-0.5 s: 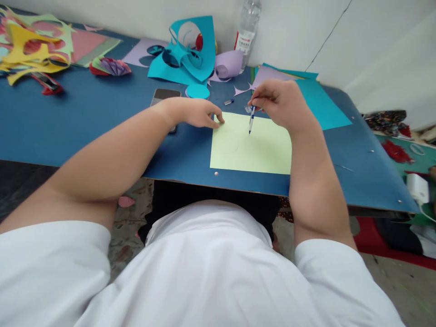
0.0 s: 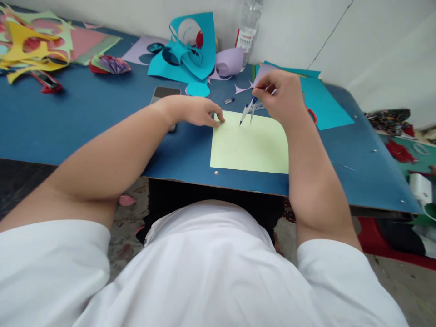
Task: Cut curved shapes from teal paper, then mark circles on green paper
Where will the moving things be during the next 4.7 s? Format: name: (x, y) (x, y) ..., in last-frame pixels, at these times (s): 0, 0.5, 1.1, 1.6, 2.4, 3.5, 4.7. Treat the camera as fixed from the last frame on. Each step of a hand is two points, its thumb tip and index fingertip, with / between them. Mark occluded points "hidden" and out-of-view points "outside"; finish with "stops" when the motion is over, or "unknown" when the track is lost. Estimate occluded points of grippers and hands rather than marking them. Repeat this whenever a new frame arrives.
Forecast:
blue and silver drawing compass: (249, 108) (263, 110) (254, 114) (261, 117) (250, 107) (249, 112) (263, 114)
right hand: (253, 93)/(255, 95) (262, 94)/(278, 100) (246, 91)/(264, 103) (257, 102)/(278, 108) (260, 100)/(253, 101) (259, 101)/(249, 105) (263, 101)/(275, 103)

